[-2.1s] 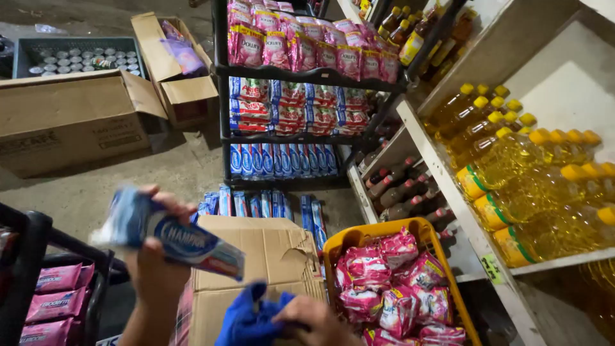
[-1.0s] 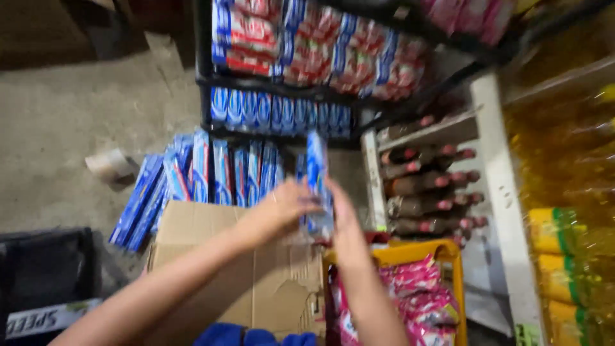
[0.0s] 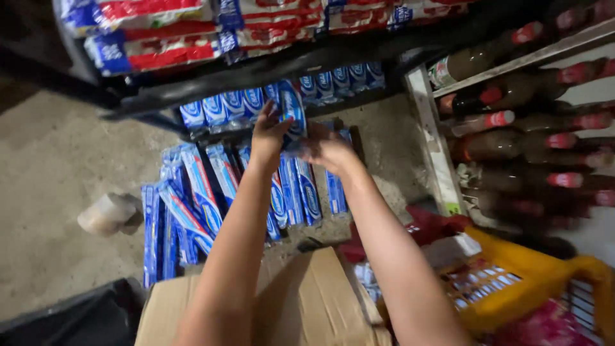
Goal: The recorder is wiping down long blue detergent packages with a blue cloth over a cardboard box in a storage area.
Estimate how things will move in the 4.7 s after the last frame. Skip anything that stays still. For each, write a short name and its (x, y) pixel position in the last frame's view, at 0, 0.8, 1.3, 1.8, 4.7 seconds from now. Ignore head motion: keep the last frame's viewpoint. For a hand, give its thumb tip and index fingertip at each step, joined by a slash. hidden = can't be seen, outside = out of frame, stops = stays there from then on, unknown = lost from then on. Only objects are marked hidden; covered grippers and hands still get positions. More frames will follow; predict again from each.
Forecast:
long blue Champion detergent pack: (289, 113) (293, 96) (291, 87) (294, 81) hidden
left hand: (291, 120)/(272, 98) (290, 138)/(285, 102) (297, 140)/(276, 101) (302, 138)/(280, 97) outside
right hand: (304, 140)/(302, 129) (299, 94)/(306, 84) (304, 100)/(299, 85) (290, 92)/(300, 68) outside

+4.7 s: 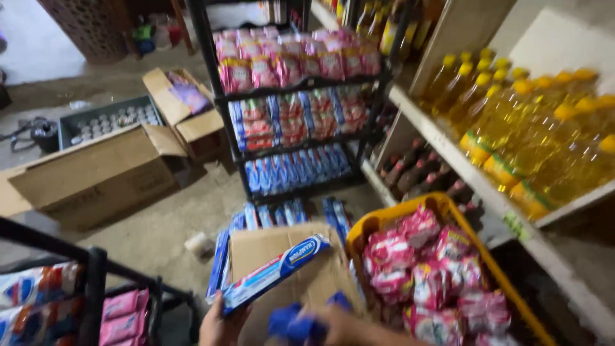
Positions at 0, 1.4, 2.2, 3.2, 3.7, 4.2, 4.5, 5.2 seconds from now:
long blue Champion detergent pack: (271, 273) (275, 282) (273, 279) (276, 287) (275, 287) (275, 288) (272, 285) (269, 287)
blue cloth: (303, 322) (278, 307) (284, 297) (290, 298) (296, 286) (297, 285) (312, 271) (307, 274)
left hand: (216, 292)/(232, 283) (201, 332)/(230, 325) (198, 331)/(232, 321) (244, 339)/(241, 315) outside/(220, 317) (250, 343)/(216, 316) (248, 341)/(215, 314) (248, 342)/(211, 314)
right hand: (310, 325)/(300, 307) (233, 341)/(232, 318) (237, 328)/(235, 308) (265, 283)/(271, 275) (262, 292)/(264, 277) (275, 275)/(275, 264) (291, 246)/(296, 239) (289, 255)/(288, 247)

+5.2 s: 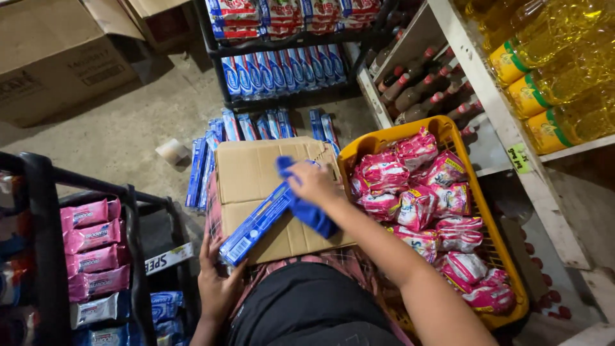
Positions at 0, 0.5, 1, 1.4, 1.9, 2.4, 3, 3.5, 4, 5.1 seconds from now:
long blue Champion detergent pack: (267, 211) (275, 208) (275, 215) (283, 207) (281, 215) (288, 200) (276, 213) (281, 213) (278, 217) (284, 212)
blue cloth: (307, 202) (298, 220) (319, 203) (306, 219) (324, 198) (308, 213) (305, 219) (315, 216) (302, 219) (294, 229)
left hand: (245, 261)/(206, 234) (246, 262)/(209, 234) (249, 264)/(229, 243) (245, 269)/(236, 254) (243, 268)/(244, 254) (244, 267)/(246, 251) (247, 260)/(208, 231) (243, 260)/(227, 238) (253, 271)/(221, 241) (249, 270)/(207, 241)
right hand: (289, 181)/(287, 173) (237, 245)/(234, 232) (300, 175)/(299, 169) (248, 247)/(247, 235) (315, 166)/(318, 160) (258, 241)/(257, 224) (280, 212)/(286, 199) (296, 213)/(295, 189) (288, 216)/(288, 199) (253, 259)/(242, 244)

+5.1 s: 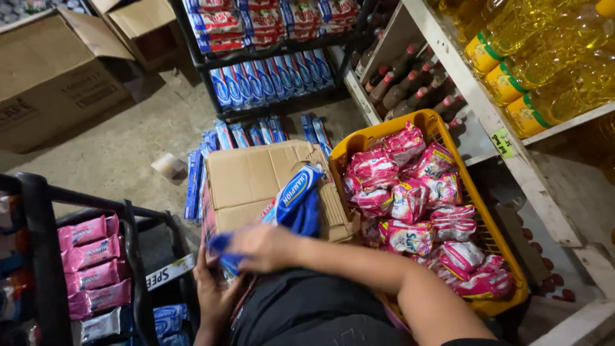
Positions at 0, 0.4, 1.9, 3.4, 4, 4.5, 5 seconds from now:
blue cloth: (283, 229) (302, 206) (299, 212) (298, 231) (281, 226) (296, 220) (287, 220)
left hand: (244, 273)/(200, 247) (244, 271)/(200, 245) (243, 271)/(212, 246) (241, 271)/(209, 245) (241, 272)/(204, 243) (236, 272)/(204, 245) (244, 272)/(221, 249)
right hand: (245, 262)/(233, 247) (288, 196)/(285, 184) (289, 193)/(289, 178) (292, 216)/(299, 198) (241, 276)/(219, 257) (279, 241)/(265, 202) (253, 259)/(237, 230)

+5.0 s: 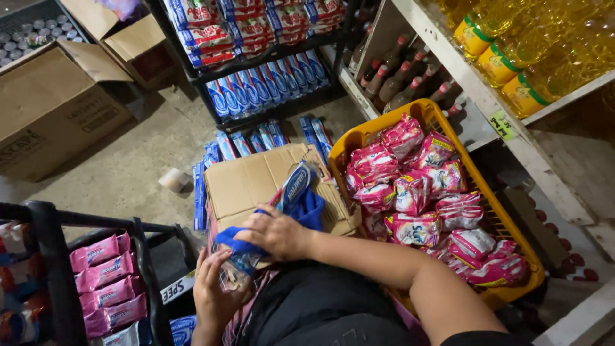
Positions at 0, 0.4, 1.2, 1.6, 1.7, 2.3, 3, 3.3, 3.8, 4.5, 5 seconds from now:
long blue Champion detergent pack: (269, 216) (246, 246) (238, 265) (228, 276) (234, 280) (199, 278) (205, 249) (208, 234) (215, 205) (197, 228) (184, 240)
blue cloth: (286, 219) (299, 216) (298, 230) (299, 231) (302, 231) (299, 234) (193, 263) (228, 227) (254, 205) (289, 181) (293, 218)
left hand: (248, 273)/(222, 252) (231, 286)/(197, 269) (237, 304)/(172, 286) (207, 317)/(203, 256) (216, 297)/(228, 259) (167, 266)/(203, 265) (233, 228)/(218, 213) (236, 225)/(236, 218) (230, 211)/(228, 197) (202, 205)/(195, 186) (183, 217)/(173, 199)
right hand: (256, 260)/(237, 233) (284, 219)/(269, 190) (270, 233)/(265, 211) (272, 238)/(271, 219) (270, 241)/(272, 223) (269, 234)/(274, 223) (189, 285)/(185, 254) (183, 222)/(199, 211) (239, 110)/(226, 140) (284, 111)/(263, 123) (305, 170)/(318, 167)

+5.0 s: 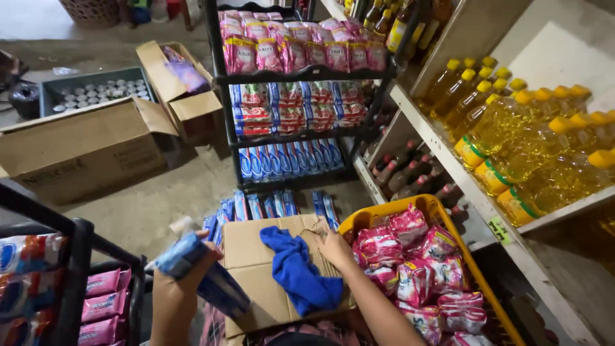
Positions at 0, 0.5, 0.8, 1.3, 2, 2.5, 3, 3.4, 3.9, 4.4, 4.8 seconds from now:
long blue Champion detergent pack: (207, 274) (187, 222) (249, 231) (297, 271) (293, 192) (299, 196) (305, 197) (293, 181) (302, 176) (301, 165) (302, 164)
left hand: (212, 252)/(207, 235) (139, 205)/(146, 183) (266, 260)/(265, 248) (318, 326)/(335, 330) (271, 221)/(274, 214) (299, 196)/(300, 198) (305, 193)/(306, 194) (292, 179)/(292, 188) (304, 193)/(298, 183) (302, 183)/(298, 161) (300, 184)/(299, 164)
right hand: (316, 235)/(328, 233) (319, 236)/(326, 235) (319, 242)/(326, 234) (304, 214)/(290, 228) (340, 203)/(330, 200) (339, 201)/(324, 201) (319, 200)/(306, 208) (302, 185)/(300, 188) (301, 179)/(301, 173) (302, 169)/(307, 163) (303, 167)/(309, 160)

